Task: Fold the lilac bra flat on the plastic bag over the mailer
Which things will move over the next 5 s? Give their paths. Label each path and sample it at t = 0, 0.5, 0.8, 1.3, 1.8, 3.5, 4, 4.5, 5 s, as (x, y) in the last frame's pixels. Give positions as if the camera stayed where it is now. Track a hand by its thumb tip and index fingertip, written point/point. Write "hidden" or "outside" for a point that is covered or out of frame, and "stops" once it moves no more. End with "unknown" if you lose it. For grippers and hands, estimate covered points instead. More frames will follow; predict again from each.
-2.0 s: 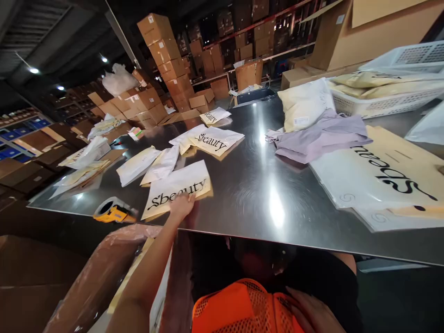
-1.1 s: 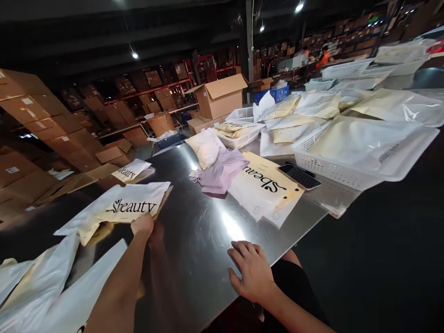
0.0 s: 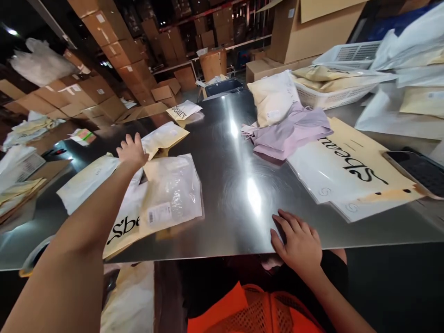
white and yellow Sbeauty bag with barcode label: (172, 191) (196, 192) (226, 201) (229, 208) hidden (251, 202) (244, 198) (236, 210) (236, 210)
clear plastic bra cup insert: hidden hidden hidden hidden hidden hidden hidden (244, 217) (245, 232)
left hand: (153, 151)/(138, 134) (239, 199)/(231, 186) (245, 254)/(249, 240) (263, 244)/(266, 264) (183, 246)/(180, 245) (227, 191)/(222, 194) (235, 230)/(242, 219) (229, 265)/(233, 253) (220, 256)/(225, 251)
right hand: (274, 227)/(273, 216) (276, 228)/(275, 217) (276, 232)/(282, 233) (273, 243)/(278, 268) unknown

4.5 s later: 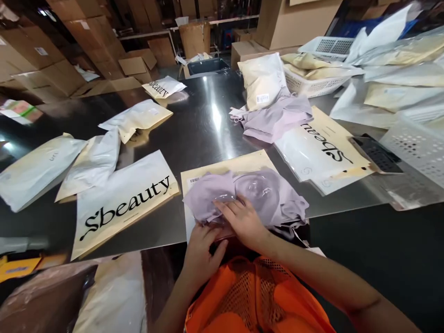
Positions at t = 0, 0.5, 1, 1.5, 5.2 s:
lilac bra: (239, 196) (235, 200) (235, 200) (231, 202) (233, 194)
clear plastic bra cup insert: (244, 195) (246, 208) (101, 257) hidden hidden
left hand: (226, 241)/(229, 231) (219, 234)/(221, 230) unknown
right hand: (227, 211)/(216, 200) (235, 254)/(221, 245) (290, 244)/(288, 239) (275, 184)/(271, 174) (328, 154)/(332, 156)

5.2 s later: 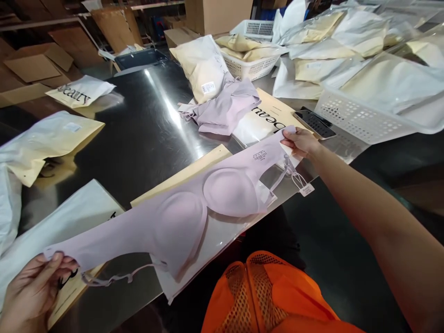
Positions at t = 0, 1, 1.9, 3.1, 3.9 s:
lilac bra: (205, 203) (192, 215) (221, 224) (205, 208) (207, 209)
left hand: (76, 252)/(62, 259) (56, 251)/(51, 255) (198, 226)/(198, 213) (188, 255)/(185, 234) (195, 291)/(198, 288)
right hand: (282, 132)/(286, 133) (217, 163)/(225, 151) (254, 279)/(245, 273) (202, 226)/(185, 216) (203, 227)/(186, 216)

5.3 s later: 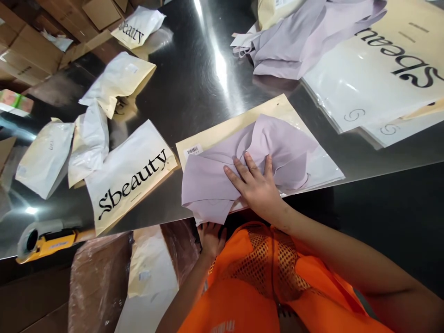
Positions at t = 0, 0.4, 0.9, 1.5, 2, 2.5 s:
white and yellow Sbeauty bag with barcode label: (255, 153) (255, 153) (255, 153) (255, 153) (252, 185) (240, 164)
lilac bra: (244, 166) (244, 165) (417, 67) hidden hidden outside

